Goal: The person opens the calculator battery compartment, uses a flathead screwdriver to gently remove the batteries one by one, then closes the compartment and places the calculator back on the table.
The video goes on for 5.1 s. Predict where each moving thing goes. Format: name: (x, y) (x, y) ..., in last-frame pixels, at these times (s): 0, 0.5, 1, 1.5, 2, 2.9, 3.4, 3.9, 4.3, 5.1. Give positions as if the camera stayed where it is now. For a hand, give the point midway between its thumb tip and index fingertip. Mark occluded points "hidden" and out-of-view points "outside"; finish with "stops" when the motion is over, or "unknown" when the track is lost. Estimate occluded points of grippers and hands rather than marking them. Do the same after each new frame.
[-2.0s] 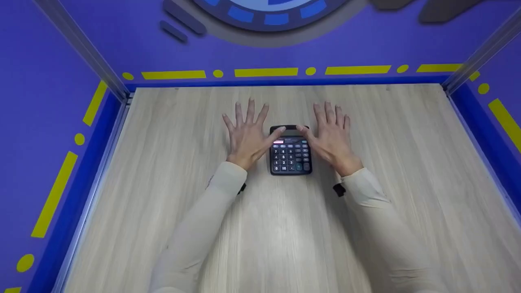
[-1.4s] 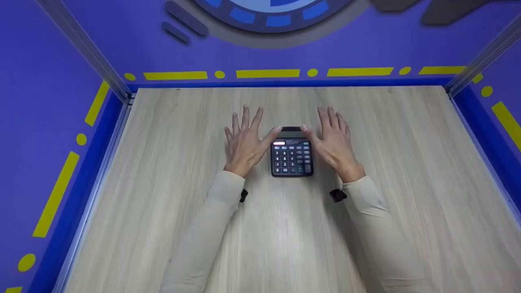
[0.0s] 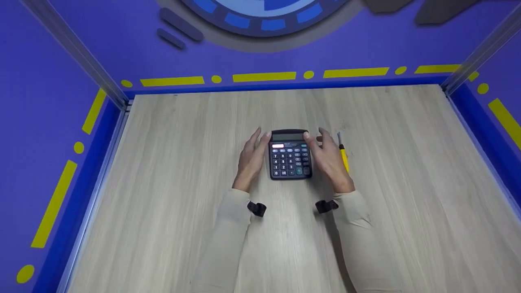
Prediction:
left hand: (266, 133) (269, 135) (266, 140) (269, 143) (271, 147) (269, 142) (269, 140) (269, 138) (273, 140) (276, 139)
right hand: (316, 134) (318, 137) (316, 139) (312, 142) (313, 149) (312, 142) (313, 140) (314, 139) (317, 137) (319, 137)

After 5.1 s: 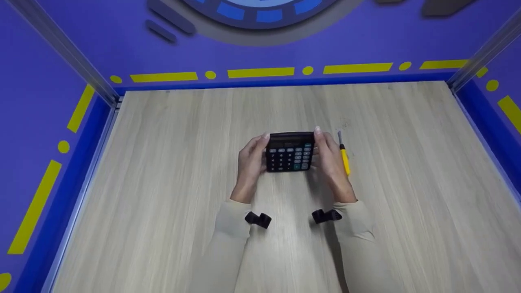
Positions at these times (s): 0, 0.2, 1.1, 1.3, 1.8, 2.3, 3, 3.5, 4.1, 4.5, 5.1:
left hand: (272, 139) (271, 139) (271, 140) (271, 140) (270, 141) (271, 140) (270, 140) (272, 143) (270, 145) (270, 146) (271, 149)
right hand: (317, 136) (318, 138) (317, 139) (316, 139) (316, 138) (316, 137) (316, 136) (315, 136) (312, 145) (310, 148) (309, 153)

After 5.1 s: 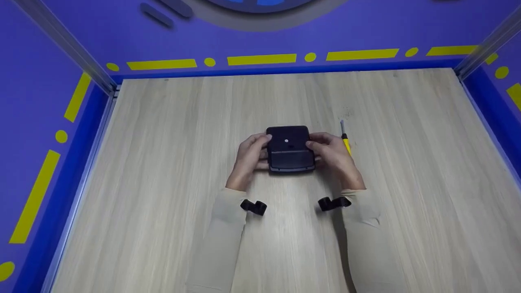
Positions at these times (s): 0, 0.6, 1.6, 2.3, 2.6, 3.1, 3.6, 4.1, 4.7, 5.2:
left hand: (273, 139) (272, 143) (274, 146) (274, 146) (275, 148) (275, 147) (275, 146) (278, 145) (282, 156) unknown
right hand: (311, 143) (312, 145) (312, 146) (311, 147) (311, 147) (311, 148) (312, 146) (305, 143) (295, 155) (294, 158)

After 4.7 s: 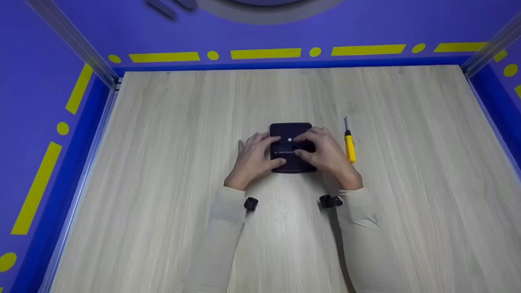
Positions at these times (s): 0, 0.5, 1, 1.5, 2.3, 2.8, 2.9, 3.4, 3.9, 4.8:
black battery cover: (291, 151) (291, 151) (291, 151) (292, 151) (292, 151) (292, 152) (292, 152) (293, 150) (304, 147) (324, 146)
right hand: (298, 151) (297, 154) (296, 155) (296, 154) (297, 153) (297, 150) (297, 149) (298, 148) (308, 145) (328, 144)

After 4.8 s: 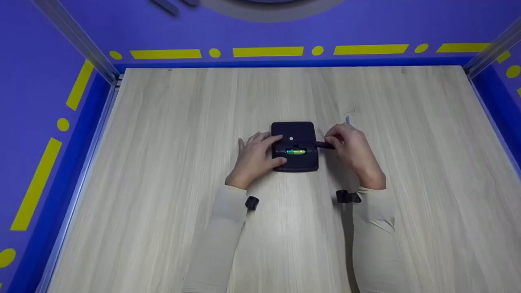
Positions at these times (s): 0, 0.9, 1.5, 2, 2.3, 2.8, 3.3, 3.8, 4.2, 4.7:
yellow-handled screwdriver: (348, 120) (348, 120) (348, 120) (348, 120) (348, 120) (348, 120) (352, 141) (352, 138) (361, 130) (370, 121)
right hand: (330, 143) (332, 149) (332, 149) (332, 149) (333, 144) (348, 141) (352, 152) (358, 157) (367, 138) (371, 121)

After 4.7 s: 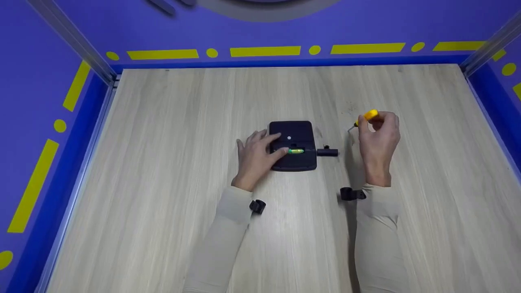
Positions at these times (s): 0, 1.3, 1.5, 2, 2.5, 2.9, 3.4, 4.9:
yellow-handled screwdriver: (365, 119) (361, 120) (360, 120) (355, 120) (345, 121) (335, 123) (322, 128) (317, 137)
right hand: (368, 120) (367, 116) (366, 116) (363, 115) (356, 112) (344, 115) (331, 120) (328, 127)

